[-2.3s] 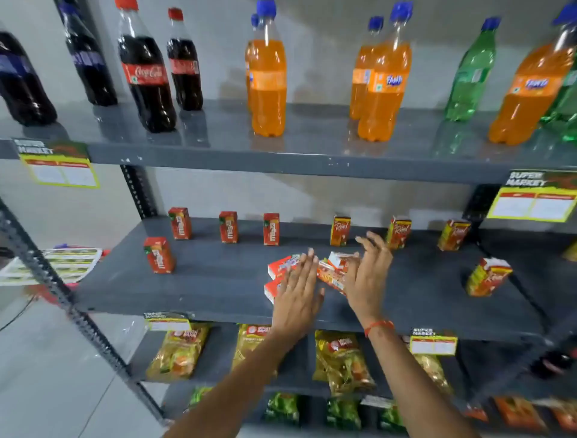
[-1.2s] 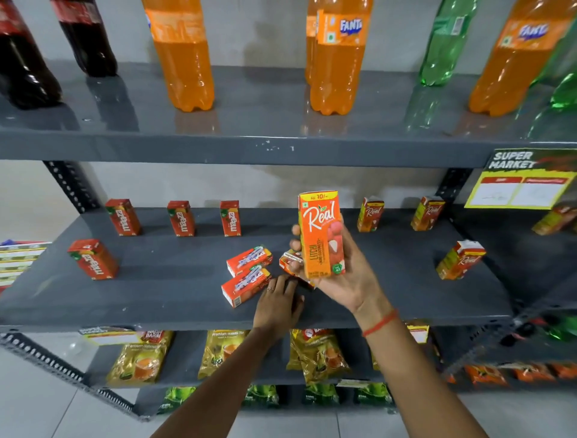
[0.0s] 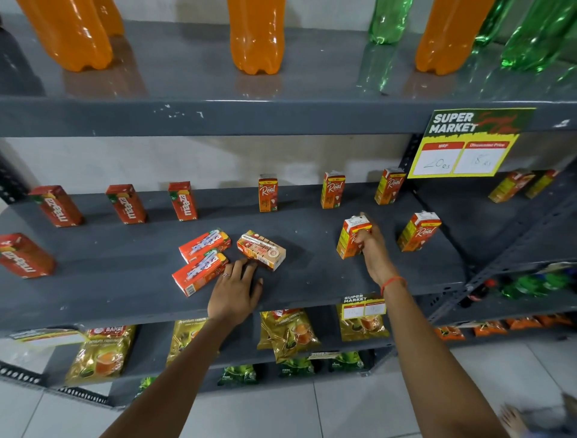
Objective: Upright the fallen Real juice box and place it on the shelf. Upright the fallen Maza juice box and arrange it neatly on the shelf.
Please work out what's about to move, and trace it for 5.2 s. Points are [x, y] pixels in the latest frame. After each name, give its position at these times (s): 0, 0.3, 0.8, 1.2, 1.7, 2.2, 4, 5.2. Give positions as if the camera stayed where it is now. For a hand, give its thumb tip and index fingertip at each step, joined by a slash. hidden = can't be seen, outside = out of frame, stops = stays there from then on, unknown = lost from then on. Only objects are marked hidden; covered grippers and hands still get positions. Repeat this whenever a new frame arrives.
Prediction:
orange Real juice box: [261, 250] [261, 250] [257, 247] [264, 242] [259, 239] [281, 240] [276, 239] [276, 239]
red Maaza juice box: [200, 272] [200, 272] [200, 272] [200, 272] [200, 272] [200, 272] [74, 241] [92, 248]
red Maaza juice box: [205, 245] [205, 245] [205, 245] [205, 245] [205, 245] [205, 245] [205, 245] [195, 253]
left hand: [261, 278]/[254, 265] [260, 279]/[253, 264] [256, 280]/[247, 271] [254, 284]/[245, 271] [254, 293]/[248, 276] [253, 289]/[248, 266] [114, 300]/[111, 294] [146, 289]/[142, 274]
right hand: [353, 236]/[358, 218] [341, 247]/[358, 240] [253, 256]/[267, 232] [266, 234]/[260, 241] [261, 230]/[229, 223] [276, 240]/[279, 227] [48, 218]/[45, 216] [180, 240]/[216, 237]

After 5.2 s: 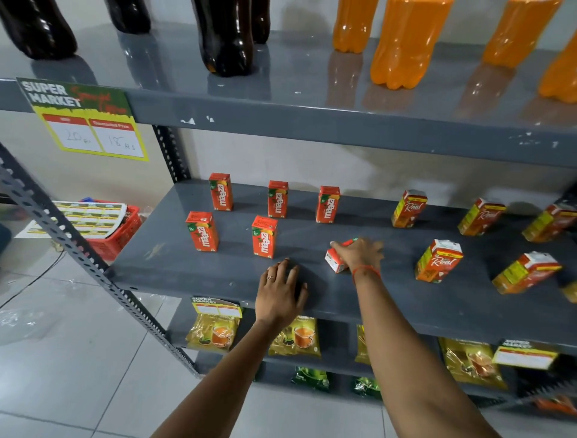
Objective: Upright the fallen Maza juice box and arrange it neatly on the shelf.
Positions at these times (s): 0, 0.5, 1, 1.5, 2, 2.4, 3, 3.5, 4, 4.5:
red Maaza juice box: [341, 256] [338, 249] [332, 237] [323, 242] [324, 244] stops
left hand: [304, 283]/[294, 267] [302, 285]/[292, 271] [302, 283]/[292, 271] [301, 284]/[292, 272] [302, 285]/[293, 270] [287, 259]/[238, 235] [280, 252]/[261, 243] [280, 255]/[260, 245] [284, 255]/[253, 236] [378, 268]/[357, 234]

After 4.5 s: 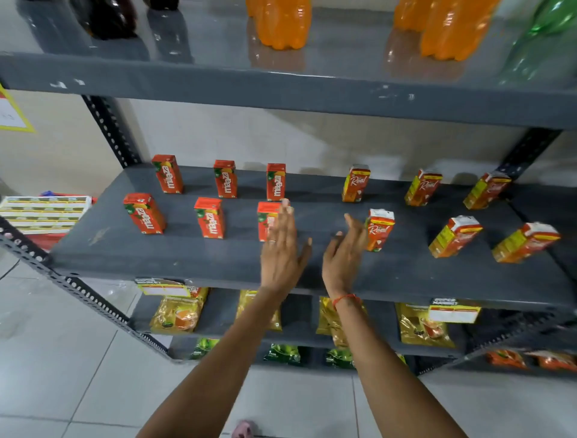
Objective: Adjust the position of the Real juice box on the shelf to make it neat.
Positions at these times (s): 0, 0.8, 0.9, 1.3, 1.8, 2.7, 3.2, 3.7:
orange Real juice box: [454, 237] [452, 235] [450, 234] [450, 233] [448, 233] [446, 230] stops
orange Real juice box: [378, 230] [368, 230] [368, 230] [367, 229] [367, 228] [359, 225] stops
left hand: [310, 239]/[287, 206] [383, 245]/[364, 234] [382, 245]/[362, 234] [384, 245]/[362, 235] [382, 245]/[358, 233] [374, 241]/[352, 234] [375, 241]/[351, 233] [382, 245]/[344, 227]
right hand: [342, 232]/[349, 214] [433, 247]/[448, 247] [433, 245]/[448, 245] [431, 245]/[446, 245] [427, 245]/[445, 246] [426, 247]/[445, 244] [424, 245]/[442, 242] [421, 246]/[465, 240]

